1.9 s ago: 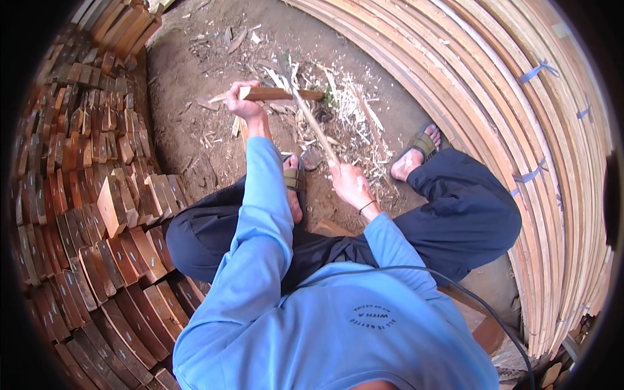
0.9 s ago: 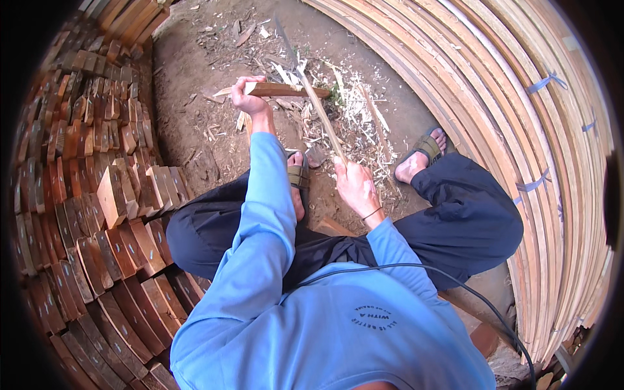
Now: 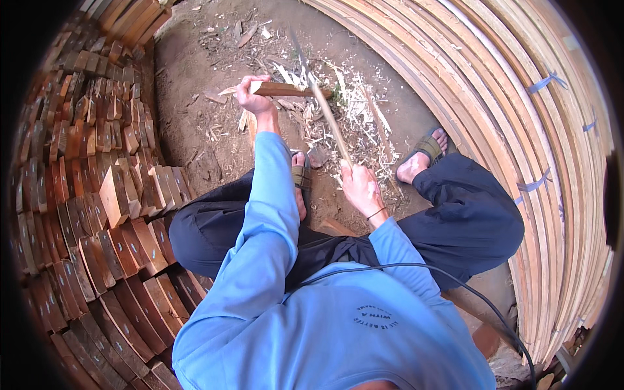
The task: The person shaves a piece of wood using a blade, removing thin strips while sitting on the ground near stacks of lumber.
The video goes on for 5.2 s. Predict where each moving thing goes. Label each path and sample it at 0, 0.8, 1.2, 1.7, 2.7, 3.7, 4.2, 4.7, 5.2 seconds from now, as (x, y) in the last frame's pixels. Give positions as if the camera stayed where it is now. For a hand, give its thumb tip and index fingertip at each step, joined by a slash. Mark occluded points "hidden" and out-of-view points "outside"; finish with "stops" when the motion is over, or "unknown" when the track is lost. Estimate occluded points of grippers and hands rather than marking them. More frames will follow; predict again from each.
long-handled machete: (330, 119) (325, 135) (323, 122) (327, 133) (321, 134) (320, 136) (319, 120) (323, 122) (324, 138)

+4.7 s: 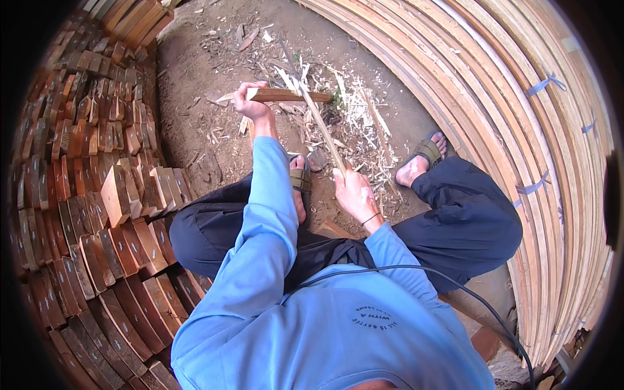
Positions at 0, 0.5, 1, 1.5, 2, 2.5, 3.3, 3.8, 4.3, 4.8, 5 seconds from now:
long-handled machete: (322, 126) (323, 141) (324, 122) (324, 132) (321, 136) (335, 118) (319, 136) (322, 125) (323, 123) (323, 137) (323, 126)
right hand: (337, 175)/(342, 187) (338, 179)/(344, 191) (336, 176)/(342, 187) (337, 176)/(345, 189) (336, 177)/(343, 188) (347, 163)/(348, 178) (340, 172)/(345, 182) (341, 172)/(347, 186) (342, 170)/(348, 182) (338, 175)/(344, 187) (338, 175)/(343, 187)

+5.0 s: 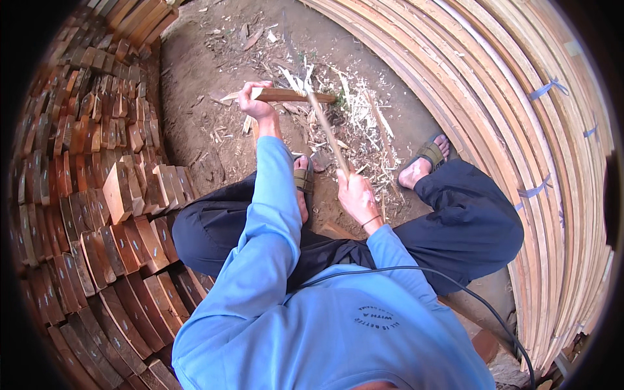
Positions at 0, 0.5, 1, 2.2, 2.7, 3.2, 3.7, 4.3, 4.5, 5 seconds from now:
long-handled machete: (326, 127) (326, 121) (324, 140) (323, 144) (322, 129) (319, 134) (320, 143) (320, 144) (345, 129) (355, 125)
brown piece of wood: (292, 96) (289, 96) (288, 100) (289, 100) (292, 97) (289, 98) (288, 100) (288, 100) (295, 88) (318, 65)
left hand: (242, 91)/(255, 89) (241, 90)/(254, 89) (240, 91)/(253, 89) (238, 93)/(252, 91) (241, 90)/(254, 89) (240, 92)/(253, 90) (237, 93)/(250, 91) (237, 91)/(248, 89) (249, 73)/(260, 69) (287, 20)/(299, 26)
right hand: (340, 176)/(345, 187) (341, 173)/(346, 184) (340, 178)/(346, 189) (336, 179)/(343, 191) (334, 179)/(339, 188) (334, 183)/(340, 195) (334, 183)/(340, 192) (335, 185)/(342, 192) (349, 173)/(353, 187) (360, 159)/(356, 175)

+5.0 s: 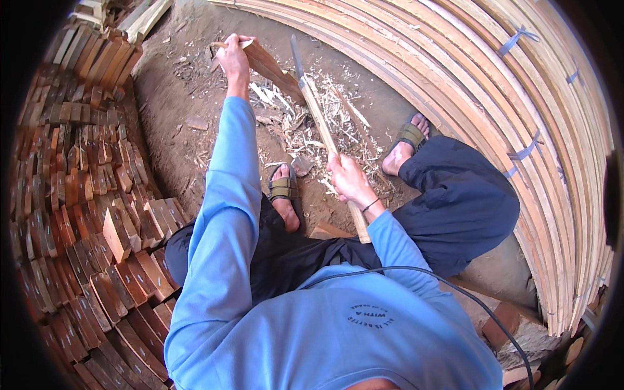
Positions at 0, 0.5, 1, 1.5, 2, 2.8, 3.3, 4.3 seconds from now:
long-handled machete: (321, 123) (293, 126) (297, 139) (296, 141) (295, 139) (295, 127) (292, 143) (301, 139)
brown piece of wood: (273, 72) (261, 91) (259, 95) (260, 97) (259, 96) (258, 98) stops
left hand: (233, 37)/(245, 39) (209, 76)/(226, 75) (203, 85)/(221, 82) (208, 85)/(223, 82) (204, 89)/(221, 87) (206, 92)/(222, 91) stops
right hand: (332, 156)/(332, 172) (313, 171)/(321, 179) (317, 176)/(324, 180) (316, 182)/(324, 187) (314, 177)/(321, 181) (311, 179)/(318, 186) (311, 186)/(318, 191) (316, 182)/(323, 181)

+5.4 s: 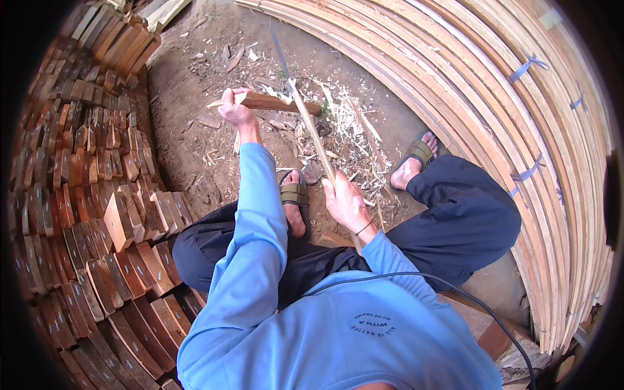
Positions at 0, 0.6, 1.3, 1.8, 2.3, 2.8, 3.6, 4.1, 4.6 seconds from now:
long-handled machete: (312, 131) (338, 105) (306, 19) (307, 38) (336, 41) outside outside outside (310, 3)
brown piece of wood: (278, 103) (288, 103) (332, 65) (315, 76) (347, 85) (358, 50) (361, 61) (367, 39) (347, 61)
left hand: (228, 90)/(242, 91) (248, 78)/(265, 80) (334, 56)/(329, 63) (356, 65)/(348, 65) (232, 176)/(215, 176) (294, 339)/(320, 313) (282, 378)/(306, 354) unknown
right hand: (328, 185)/(334, 188) (335, 148)/(341, 150) (319, 64)/(340, 55) (346, 48)/(354, 49) (366, 63)/(368, 66) (382, 16)/(386, 16) (377, 31)/(382, 28) (377, 21)/(379, 19) (372, 30)/(373, 25)

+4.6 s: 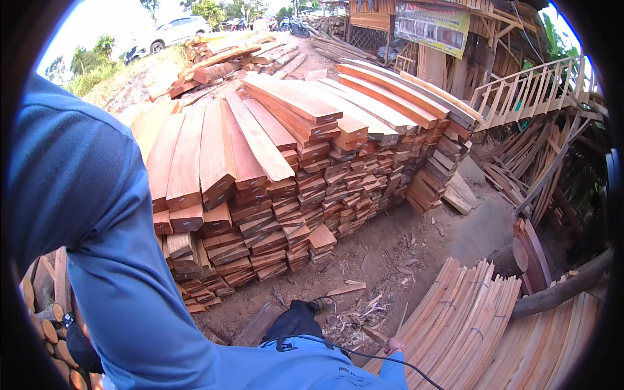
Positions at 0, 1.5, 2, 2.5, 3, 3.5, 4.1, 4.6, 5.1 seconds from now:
long-handled machete: (401, 324) hidden hidden (390, 323) (397, 279) (392, 270) (398, 273) (408, 271) (380, 280)
brown piece of wood: (375, 336) (368, 339) (372, 336) (375, 334) (386, 323) (384, 308) (385, 310) (390, 309) (387, 315)
right hand: (389, 344)/(390, 344) (386, 332)/(386, 335) (390, 327)/(391, 330) (378, 335)/(383, 344) (397, 320)/(402, 325) (394, 306)/(396, 316) (389, 310)/(389, 318) (396, 308)/(396, 317) (391, 318)/(390, 325)

